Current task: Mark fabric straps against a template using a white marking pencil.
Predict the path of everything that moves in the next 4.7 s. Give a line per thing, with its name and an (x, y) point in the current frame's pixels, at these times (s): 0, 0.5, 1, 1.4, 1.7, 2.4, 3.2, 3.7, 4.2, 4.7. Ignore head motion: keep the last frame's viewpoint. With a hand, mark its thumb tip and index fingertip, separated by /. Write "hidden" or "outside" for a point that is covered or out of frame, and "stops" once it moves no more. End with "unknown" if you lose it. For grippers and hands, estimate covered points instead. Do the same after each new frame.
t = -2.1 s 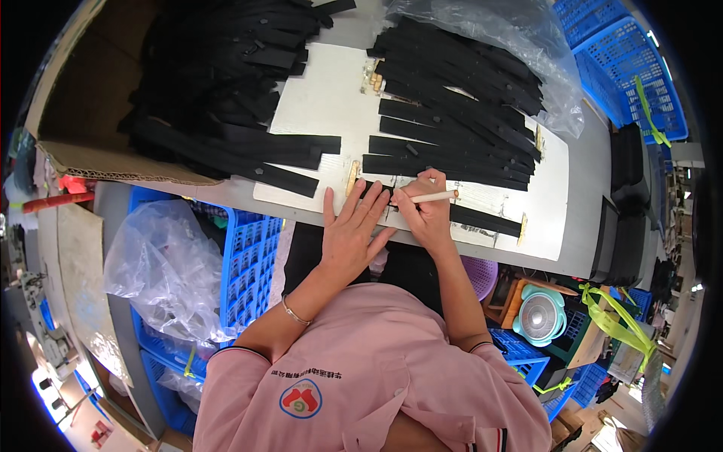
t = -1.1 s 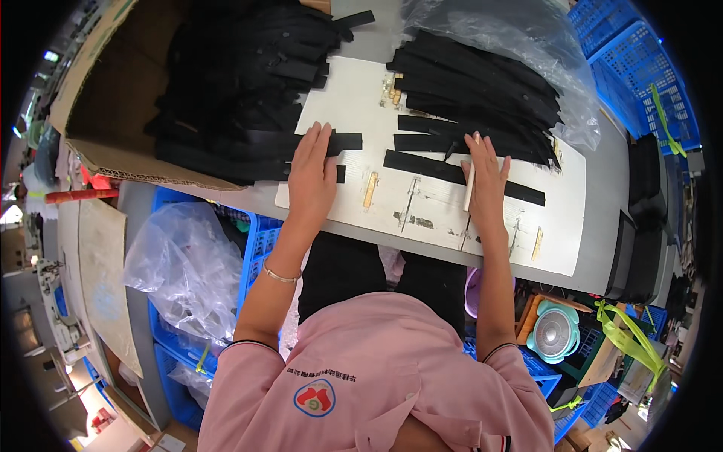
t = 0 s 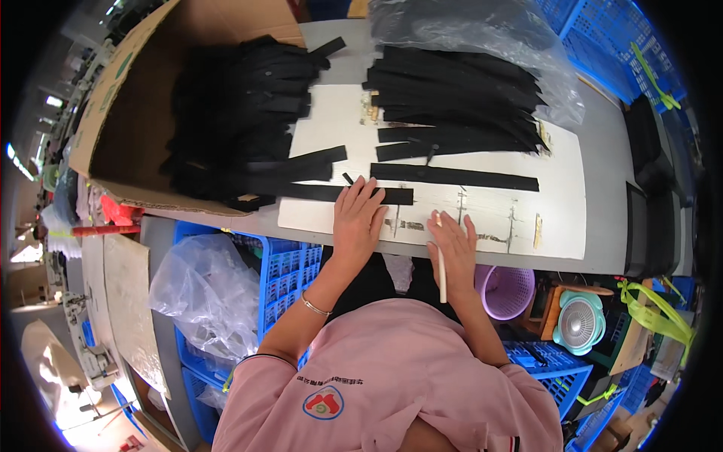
white marking pencil: (441, 260) (483, 266) (515, 271) (518, 270) (472, 235) (437, 209) (484, 219) (496, 218) (491, 219) (508, 227)
black fabric strap: (333, 193) (429, 214) (458, 217) (450, 216) (443, 214) (442, 215) (444, 215) (449, 216) stops
left hand: (381, 208)/(381, 193) (419, 241)/(420, 209) (405, 244)/(393, 209) (398, 240)/(388, 207) (402, 240)/(390, 207) (407, 240)/(392, 205) (405, 240)/(392, 204) (442, 258)/(437, 217) (446, 257)/(443, 222) (442, 257)/(441, 223)
right hand: (428, 244)/(429, 222) (474, 254)/(487, 231) (517, 248)/(528, 231) (519, 245)/(527, 228) (445, 215)/(441, 206) (407, 203)/(407, 201) (459, 209)/(448, 213) (472, 208)/(466, 212) (468, 211)/(463, 217) (475, 222)/(470, 229)

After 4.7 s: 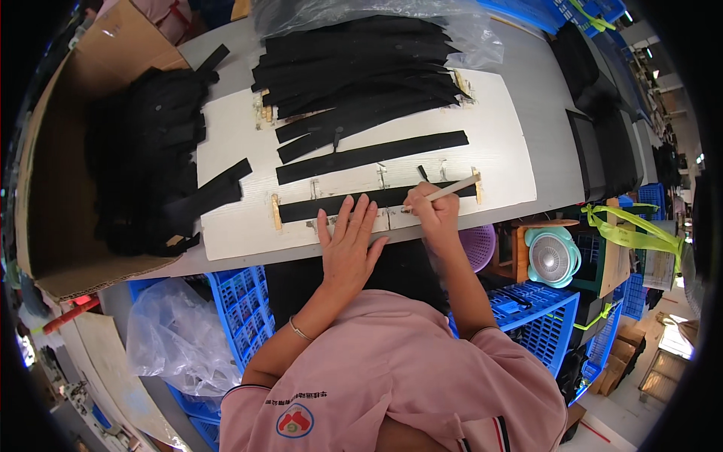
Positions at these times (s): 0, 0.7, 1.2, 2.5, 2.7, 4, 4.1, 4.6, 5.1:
white marking pencil: (445, 191) (477, 179) (475, 181) (492, 176) (487, 180) (460, 225) (462, 227) (476, 188) (475, 184)
black fabric strap: (378, 199) (373, 200) (372, 198) (375, 143) stops
black fabric strap: hidden hidden hidden (194, 199) (197, 203) (375, 198) stops
left hand: (383, 240)/(372, 206) (435, 201)/(436, 190) (434, 200)/(435, 191) (228, 202)/(218, 179) (224, 200)/(214, 194) (403, 228)/(402, 198) (401, 228)/(401, 197) unknown
right hand: (408, 196)/(405, 203) (453, 173)/(446, 179) (451, 181)/(447, 189) (468, 169)/(459, 176) (464, 172)/(454, 181) (457, 207)/(461, 187) (459, 205)/(464, 185) (456, 175)/(446, 178) (453, 176)/(445, 180)

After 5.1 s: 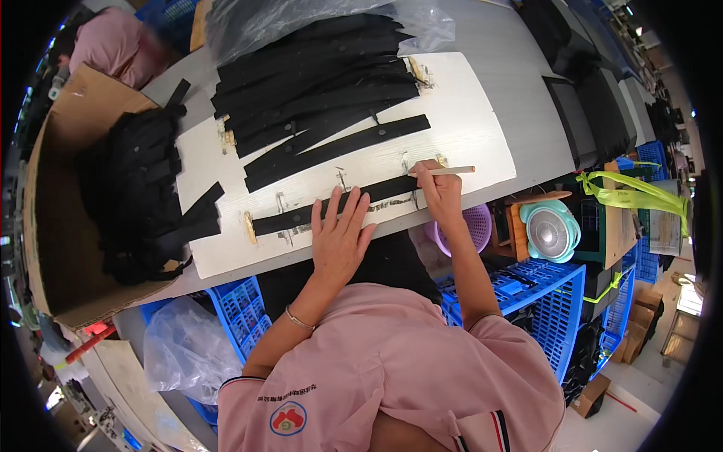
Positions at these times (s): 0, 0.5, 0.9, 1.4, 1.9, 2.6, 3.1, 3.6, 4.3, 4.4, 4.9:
white marking pencil: (444, 171) (444, 171) (447, 168) (403, 179) (384, 178) (391, 177) (394, 178) (394, 178) (318, 233) (316, 238) (329, 200)
left hand: (371, 226)/(366, 197) (370, 227)/(366, 197) (367, 229)/(355, 198) (355, 232)/(342, 204) (358, 231)/(344, 203) (346, 240)/(322, 209) (316, 246)/(289, 219) stops
right hand: (419, 167)/(413, 172) (418, 173)/(415, 184) (424, 171)/(418, 185) (379, 176)/(372, 185) (357, 180)/(357, 187) (364, 186)/(363, 198) (364, 185)/(363, 195) (364, 182)/(363, 192) (294, 227)/(279, 209) (296, 226)/(279, 211) (295, 206)/(291, 202)

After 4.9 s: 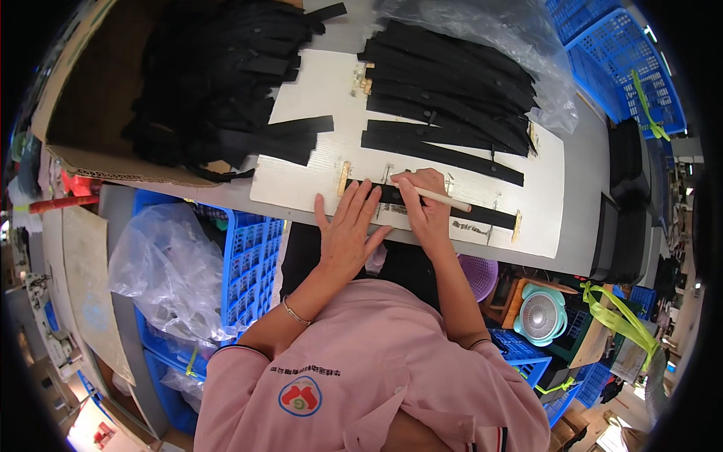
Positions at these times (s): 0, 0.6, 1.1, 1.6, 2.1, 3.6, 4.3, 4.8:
white marking pencil: (434, 197) (421, 188) (419, 195) (427, 210) (454, 207) (245, 196) (360, 184) (480, 244)
black fabric strap: (436, 202) (439, 205) (439, 204) (439, 202) (441, 167) (448, 173) stops
black fabric strap: hidden hidden hidden hidden hidden (193, 159) (261, 143) (398, 171)
right hand: (399, 184)/(395, 178) (392, 182)/(391, 186) (388, 194)/(389, 198) (397, 203)/(394, 201) (445, 186)/(449, 164) (236, 191)/(227, 177) (339, 156)/(343, 148) (472, 220)/(473, 215)

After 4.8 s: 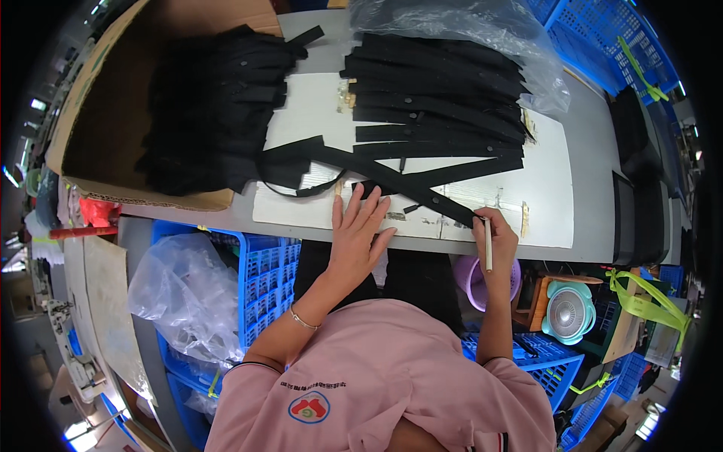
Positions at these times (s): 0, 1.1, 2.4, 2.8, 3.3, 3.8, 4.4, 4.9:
white marking pencil: (488, 243) (518, 258) (536, 250) (562, 244) (559, 241) (538, 240) (507, 251) (502, 215)
black fabric strap: (395, 181) (417, 210) (429, 197) (454, 203) (443, 206) (435, 206) stops
pile of black fabric straps: (436, 97) (439, 70) (438, 50) stops
left hand: (388, 231)/(387, 199) (465, 97)/(473, 58) (413, 247)/(404, 201) (404, 236)/(392, 193) (395, 240)/(379, 195) (373, 244)/(362, 201) (370, 243)/(357, 201) (380, 243)/(367, 201)
right hand: (477, 219)/(477, 214) (497, 237)/(497, 233) (515, 228)/(514, 220) (542, 225)/(541, 219) (539, 224)/(539, 219) (521, 217)/(524, 209) (512, 233)/(522, 220) (490, 198)/(472, 193)

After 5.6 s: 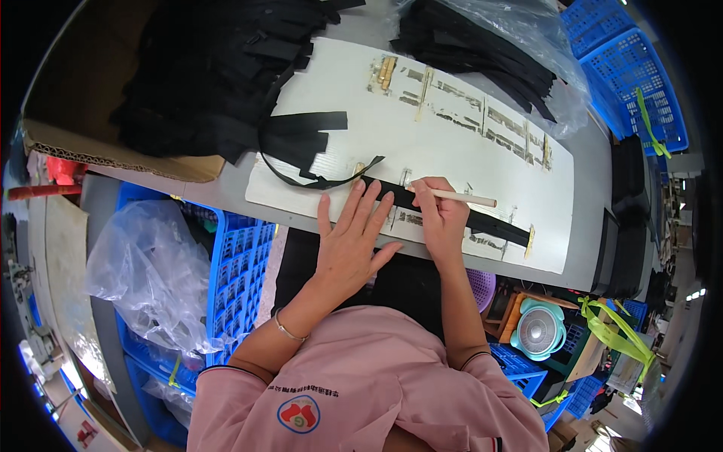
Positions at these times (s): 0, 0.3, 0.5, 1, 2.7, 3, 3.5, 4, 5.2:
white marking pencil: (454, 195) (449, 195) (446, 195) (441, 198) (487, 212) (542, 235) (530, 230) (530, 229) (497, 258)
black fabric strap: (450, 210) hidden hidden hidden (451, 211) (449, 213) (448, 213) (448, 212) (496, 148)
black fabric strap: (270, 165) (270, 165) (270, 165) (270, 165) (270, 165) (270, 165) (270, 165) (270, 165) (427, 197)
right hand: (418, 186)/(414, 187) (416, 185)/(412, 188) (413, 186)/(410, 187) (407, 196)/(402, 198) (464, 211)/(460, 216) (520, 223)/(512, 224) (512, 220)/(505, 221) (510, 224)/(505, 228) (495, 228)/(503, 221)

